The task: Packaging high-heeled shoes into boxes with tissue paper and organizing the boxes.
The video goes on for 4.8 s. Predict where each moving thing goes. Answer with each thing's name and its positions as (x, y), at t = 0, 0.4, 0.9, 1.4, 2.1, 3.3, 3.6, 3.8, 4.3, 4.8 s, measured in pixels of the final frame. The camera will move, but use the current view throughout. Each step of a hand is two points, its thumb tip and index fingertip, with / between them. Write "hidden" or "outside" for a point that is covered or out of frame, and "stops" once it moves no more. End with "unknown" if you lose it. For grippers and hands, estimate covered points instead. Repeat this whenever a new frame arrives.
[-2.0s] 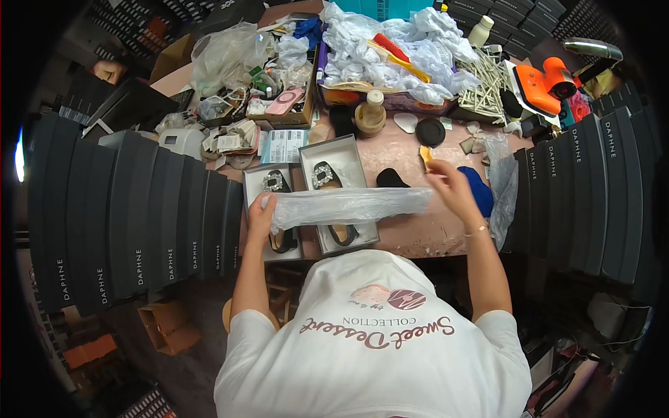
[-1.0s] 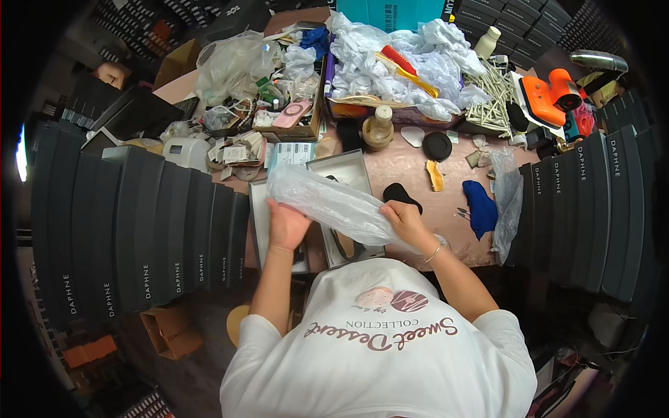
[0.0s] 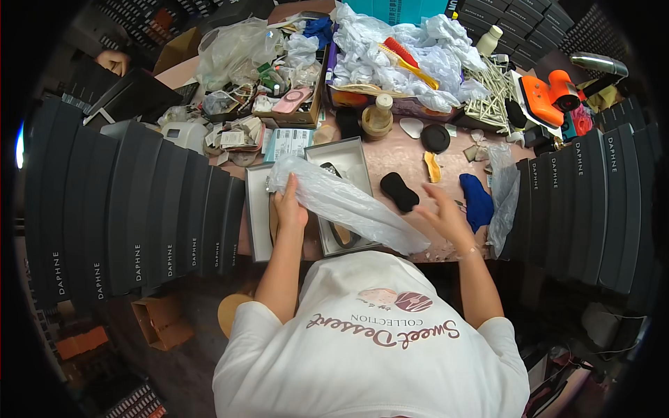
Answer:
black high-heeled shoe with jeweled buckle: (274, 217) (274, 217) (255, 230) (295, 233) (311, 243) (364, 270) (370, 265) (370, 262) (362, 275) (335, 291)
translucent wrapping sheet: (347, 207) (348, 197) (373, 190) (389, 198) (383, 215) (352, 206) (355, 204) (355, 203) (353, 214) (371, 237)
left hand: (292, 175)/(291, 171) (252, 198)/(252, 197) (282, 224)/(290, 226) (311, 226)/(336, 242) (324, 221)/(323, 228) (359, 244)/(367, 210) (361, 239)/(367, 223) (361, 239)/(365, 225) (359, 242)/(361, 224) (357, 228)/(363, 207)
right hand: (418, 213)/(425, 190) (365, 199)/(368, 196) (391, 199)/(384, 189) (402, 212)/(393, 199) (379, 206)/(365, 189) (403, 227)/(392, 215) (413, 224)/(403, 214) (414, 222)/(402, 212) (391, 217)/(382, 186) (390, 253)/(380, 245)

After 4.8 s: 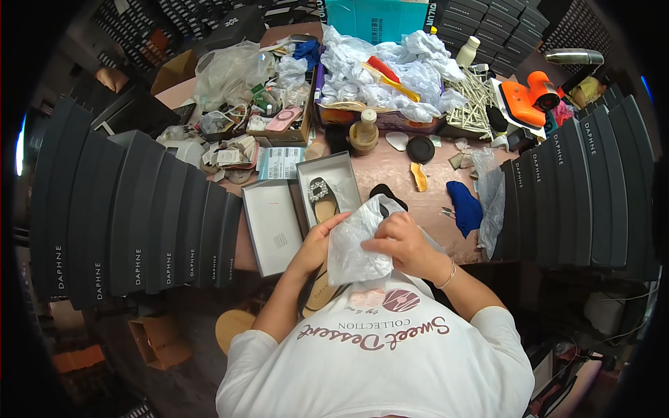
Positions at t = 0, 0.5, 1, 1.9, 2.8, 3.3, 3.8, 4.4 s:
black high-heeled shoe with jeweled buckle: (326, 284) (332, 270) (326, 228) (358, 226) (353, 224) (333, 236) (269, 229) (256, 221)
translucent wrapping sheet: (361, 240) (365, 229) (346, 191) (350, 191) (340, 178) (316, 185) (258, 196) (249, 199)
translucent wrapping sheet: (489, 202) (489, 202) (489, 202) (489, 202) (489, 202) (489, 202) (490, 187) (339, 193)
left hand: (347, 233)/(352, 214) (344, 240)/(347, 212) (322, 206)/(317, 182) (345, 195)/(336, 170) (343, 195)/(334, 165) (327, 201)/(297, 169) (269, 200)/(257, 175) (311, 197)/(307, 189)
right hand: (379, 253)/(368, 245) (360, 270)/(360, 250) (373, 178)/(380, 177) (367, 230)/(363, 221) (352, 192)/(356, 174) (335, 205)/(338, 174) (487, 217)/(502, 212) (362, 247)/(355, 238)

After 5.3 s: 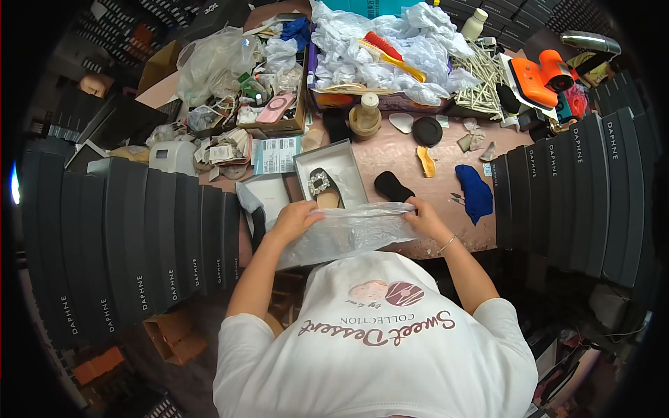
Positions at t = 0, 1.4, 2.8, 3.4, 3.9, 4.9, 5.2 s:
black high-heeled shoe with jeweled buckle: (328, 199) (328, 199) (332, 211) (318, 227) (340, 293) (342, 268) (347, 273)
translucent wrapping sheet: (345, 230) (354, 228) (404, 194) (337, 130) (286, 251) (308, 221) (335, 227)
left hand: (320, 216)/(314, 212) (283, 229)/(284, 220) (336, 232)/(325, 219) (304, 266)/(306, 236) (311, 247)/(319, 231) (336, 250)/(340, 223) (346, 252)/(355, 227)
right hand: (404, 215)/(405, 211) (440, 205)/(434, 203) (417, 204)/(409, 191) (359, 166)/(325, 147) (356, 256)/(324, 229) (385, 223)/(371, 213) (376, 226)/(356, 198)

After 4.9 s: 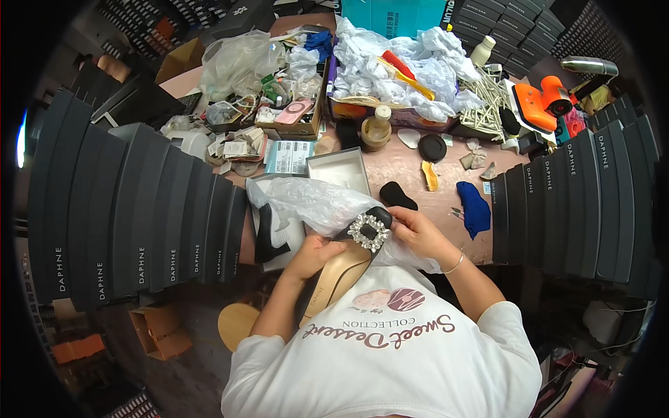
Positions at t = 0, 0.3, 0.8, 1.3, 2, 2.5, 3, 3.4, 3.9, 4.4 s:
black high-heeled shoe with jeweled buckle: (346, 265) (351, 272) (329, 263) (331, 264) (323, 252) (349, 214) (363, 221) (360, 226) (358, 223) (355, 227)
translucent wrapping sheet: (324, 207) (346, 211) (353, 229) (353, 227) (352, 218) (343, 177) (356, 184) (350, 184) (348, 178) (341, 183)
left hand: (343, 244)/(349, 220) (352, 249)/(362, 226) (336, 228)/(344, 209) (329, 247)/(337, 212) (331, 226)/(336, 197) (331, 187)/(322, 163) (352, 198)/(338, 164) (349, 197)/(329, 164) (351, 198)/(331, 163) (338, 197)/(329, 171)
right hand: (391, 224)/(379, 214) (385, 221)/(368, 196) (363, 249)/(345, 224) (359, 257)/(359, 253) (385, 208)/(382, 193) (350, 169)/(355, 169) (356, 228)/(354, 218) (366, 205)/(368, 176) (362, 200)/(358, 178) (360, 203)/(362, 182)

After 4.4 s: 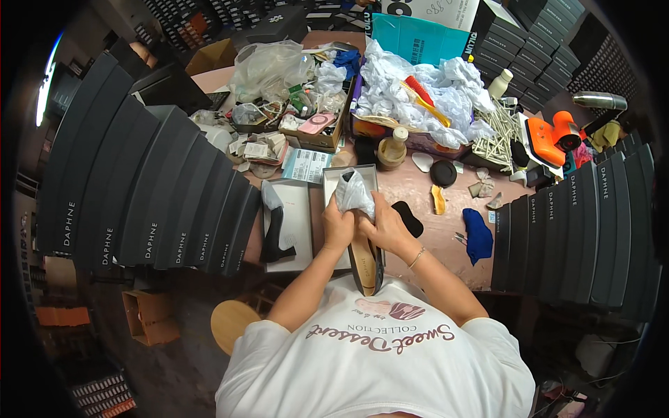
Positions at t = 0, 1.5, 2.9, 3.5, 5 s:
black high-heeled shoe with jeweled buckle: (275, 222) (290, 220) (357, 236) (278, 223) (280, 230)
black high-heeled shoe with jeweled buckle: (362, 238) (357, 220) (398, 238) (459, 238) (458, 242)
translucent wrapping sheet: (272, 195) (283, 196) (359, 196) (279, 198) (280, 198)
translucent wrapping sheet: (353, 194) (350, 197) (397, 199) (456, 215) (459, 220)
white shoe dust bag: (352, 192) (352, 192) (352, 192) (352, 192) (378, 201)
left hand: (349, 207)/(344, 182) (308, 236)/(286, 216) (338, 249)/(378, 235) (286, 233)/(275, 221) (354, 222)/(351, 202)
right hand: (369, 215)/(373, 196) (359, 245)/(360, 228) (416, 253)/(382, 235) (423, 228)/(431, 207) (450, 269)/(461, 247)

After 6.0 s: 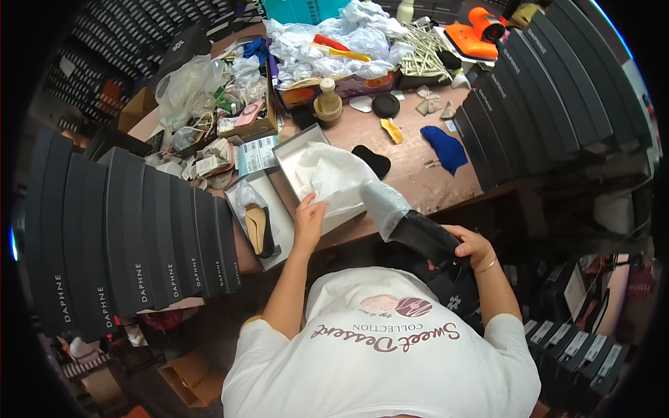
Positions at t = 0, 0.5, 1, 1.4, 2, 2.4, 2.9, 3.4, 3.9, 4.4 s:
black high-heeled shoe with jeweled buckle: (416, 229) (355, 228) (349, 256) (391, 234) (448, 213) (411, 232) (419, 203) (256, 188) (426, 161) (313, 183)
translucent wrapping sheet: (383, 205) (343, 199) (328, 225) hidden hidden hidden hidden hidden hidden hidden
white shoe dust bag: (337, 178) (336, 182) (336, 191) (402, 190) (454, 210) (399, 226) (419, 201) (257, 188) (422, 168) (313, 184)
white shoe dust bag: (337, 213) (337, 213) (337, 213) (337, 213) (337, 213) (337, 213) (337, 213) (337, 213) (338, 195) (261, 204)
left hand: (324, 206)/(325, 202) (287, 211)/(291, 200) (307, 194)/(309, 181) (361, 233)/(364, 226) (425, 279)/(432, 274) (341, 194)/(345, 184) (403, 287)/(403, 293) (279, 231)/(282, 218) (328, 190)/(326, 188) (231, 196)/(245, 183)
right hand: (458, 251)/(423, 233) (361, 242)/(349, 226) (365, 276)/(350, 247) (403, 235)/(394, 211) (440, 235)/(439, 217) (427, 265)/(425, 238) (405, 233)/(409, 211) (322, 269)/(317, 236) (430, 177)/(413, 162) (319, 217)/(306, 177)

